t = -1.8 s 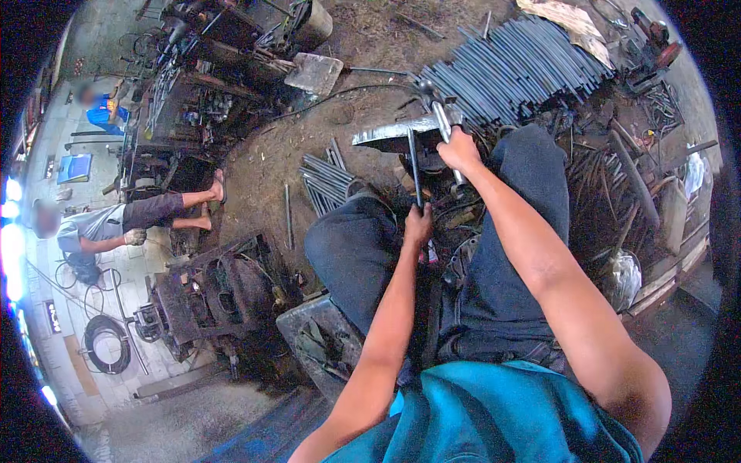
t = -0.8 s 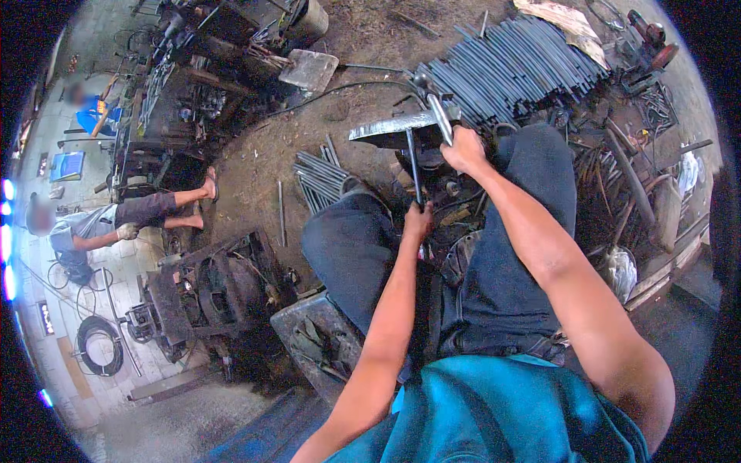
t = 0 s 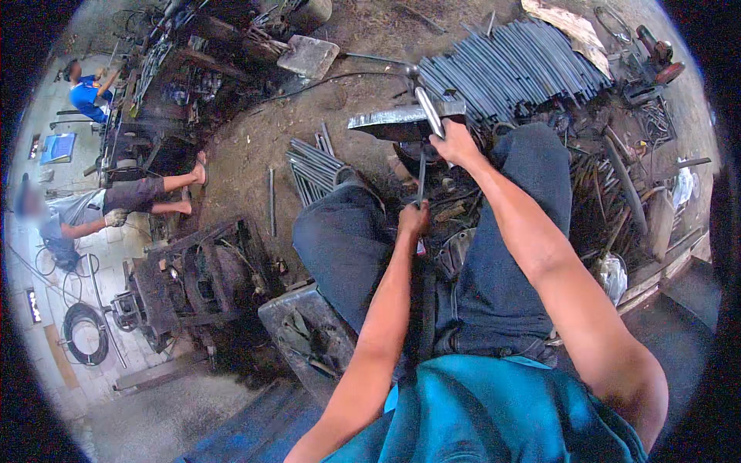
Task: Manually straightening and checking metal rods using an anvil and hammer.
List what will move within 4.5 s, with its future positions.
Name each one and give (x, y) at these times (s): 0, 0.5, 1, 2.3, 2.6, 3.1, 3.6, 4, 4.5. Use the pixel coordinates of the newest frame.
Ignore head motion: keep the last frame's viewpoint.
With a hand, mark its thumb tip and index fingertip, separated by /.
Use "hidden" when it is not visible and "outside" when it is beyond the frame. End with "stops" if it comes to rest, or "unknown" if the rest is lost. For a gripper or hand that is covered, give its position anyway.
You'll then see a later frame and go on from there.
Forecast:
ball-peen hammer with metal handle: (427, 109) (420, 108) (416, 109) (405, 106) (405, 109) (406, 117) (401, 152) (349, 173) (349, 173)
short steel rod: (421, 185) (427, 182) (423, 185) (422, 188) (415, 190) (407, 189) (409, 192) (405, 191) (407, 181)
right hand: (430, 136)/(440, 131) (429, 141)/(441, 136) (418, 135)/(429, 134) (410, 112)/(414, 114) (410, 115)/(415, 109) (418, 156)/(432, 150) (443, 168)/(445, 153) (421, 146)/(423, 142) (425, 157)/(433, 153)

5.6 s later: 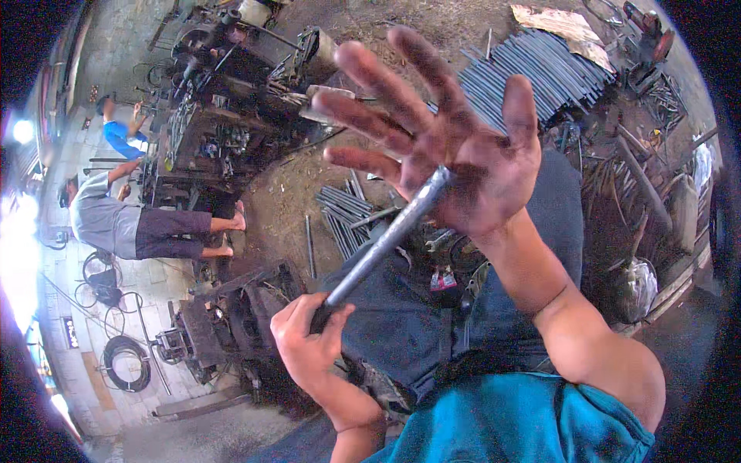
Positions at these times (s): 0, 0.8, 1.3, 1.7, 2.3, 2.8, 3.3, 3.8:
short steel rod: (380, 249) (382, 269) (389, 263) (389, 261) (394, 264) (385, 279) (315, 248) (340, 265)
left hand: (352, 306)/(328, 301) (296, 304)/(274, 313) (322, 292)/(304, 292) (346, 282)/(327, 283) (380, 278)/(361, 271) (407, 263)/(398, 263) (286, 259)/(300, 235) (305, 299)/(308, 266)
right hand: (526, 70)/(376, 39) (558, 73)/(427, 15) unknown

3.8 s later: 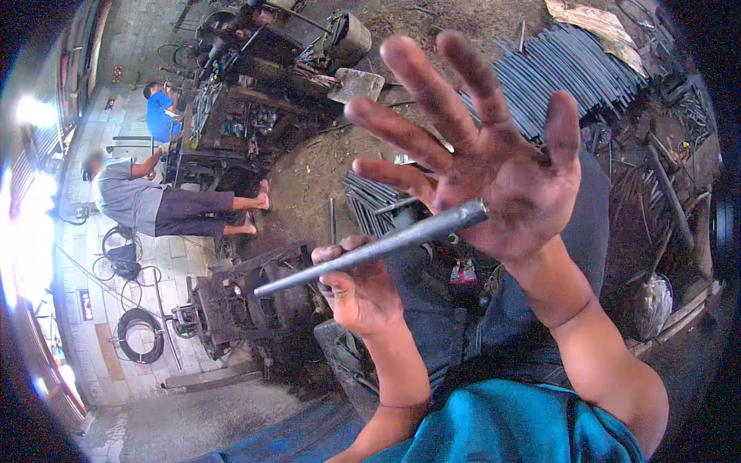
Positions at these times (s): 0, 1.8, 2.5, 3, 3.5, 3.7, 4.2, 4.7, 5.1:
short steel rod: (361, 255) (338, 237) (273, 219) (351, 228) (340, 240) (340, 240) (340, 240) hidden hidden
left hand: (321, 287)/(327, 253) (335, 239)/(351, 232) (274, 216)/(275, 216) (343, 217)/(341, 221) (375, 151)/(380, 154) (414, 145)/(404, 145) (437, 127)/(427, 129) (454, 110)/(448, 113) (448, 108)/(443, 111)
right hand: (569, 80)/(435, 28) (378, 209)/(358, 214) (405, 197)/(409, 197) (416, 185)/(421, 187) (453, 106)/(458, 105) (486, 88)/(494, 86) (506, 104)/(514, 104) (525, 119)/(534, 118) (530, 135)/(535, 131)

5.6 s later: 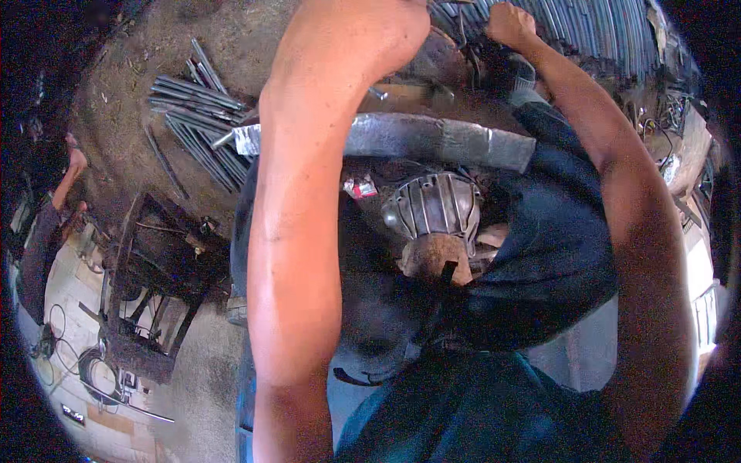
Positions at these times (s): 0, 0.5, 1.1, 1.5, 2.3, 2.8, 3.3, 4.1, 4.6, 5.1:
short steel rod: hidden hidden hidden hidden hidden hidden (440, 327) (422, 396) (424, 382) (433, 368)
left hand: outside (414, 30)/(362, 37) (288, 81)/(263, 101) (314, 99)/(291, 113) (295, 135)/(293, 125) (285, 135)/(263, 118) (283, 296)/(300, 197) (290, 408)/(327, 428) (311, 430)/(367, 430) (311, 392)/(355, 379)
right hand: (490, 29)/(505, 17) (502, 23)/(512, 13) (498, 21)/(500, 14) (499, 20)/(507, 14) outside outside (508, 341)/(491, 316) (559, 358)/(536, 350) (576, 325)/(564, 320) (571, 339)/(550, 327)

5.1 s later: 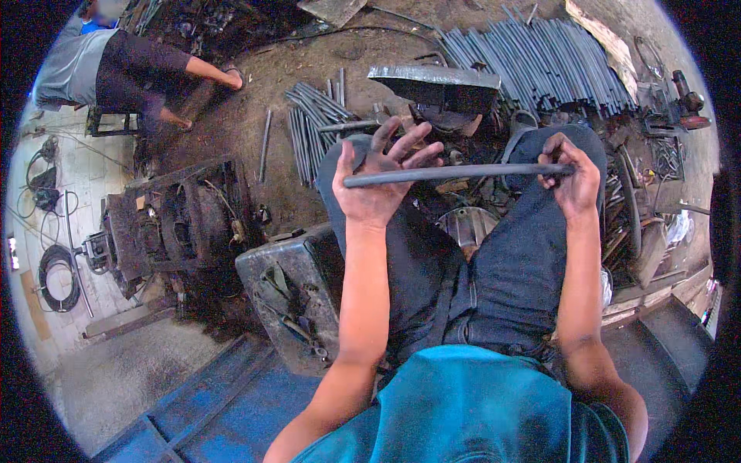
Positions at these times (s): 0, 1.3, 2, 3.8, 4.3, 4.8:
short steel rod: (459, 171) (471, 173) (460, 196) (439, 232) (459, 248) (455, 257)
left hand: (346, 141)/(396, 116) (330, 151)/(375, 103) (280, 175)/(324, 106) (260, 210)/(285, 246) (240, 230)/(255, 258) (236, 328)/(219, 181)
right hand: (570, 144)/(550, 149) (621, 139)/(570, 94) (638, 154)/(585, 96) (673, 191)/(646, 127) (667, 224)/(628, 209) (628, 146)/(613, 175)

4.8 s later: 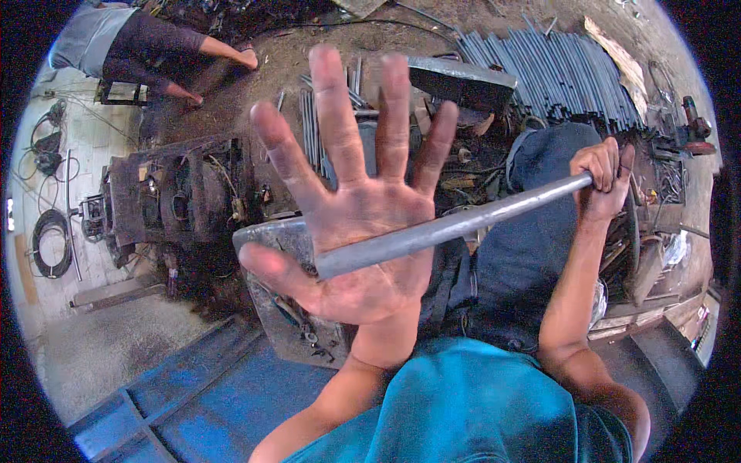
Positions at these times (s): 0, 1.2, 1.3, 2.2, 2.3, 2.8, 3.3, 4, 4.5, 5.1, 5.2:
ball-peen hammer with metal handle: (366, 113) (366, 113) (366, 113) (365, 102) (371, 111) (375, 122) (393, 139) (470, 137) (417, 59) (405, 33) (421, 49)
short steel rod: (475, 220) (528, 137) (543, 118) (281, 98) (282, 99) (302, 87) (306, 105) (424, 150) (414, 164) stops
left hand: (241, 254)/(257, 95) (418, 188)/(444, 168) (453, 183)/(462, 157) (255, 85)/(262, 96) (262, 86)/(266, 96) (304, 82)/(302, 89) (295, 84)/(300, 96) (422, 153)/(422, 176) (415, 165)/(412, 189) stops
right hand: (636, 147)/(621, 173) (655, 68)/(649, 84) (647, 34)/(638, 55) (376, 107)/(375, 115) (384, 115)/(387, 126) (378, 122)/(378, 128) (387, 137)/(391, 140) (459, 150)/(476, 156) (410, 77)/(422, 78) (404, 55)/(418, 57) (415, 62)/(426, 65)

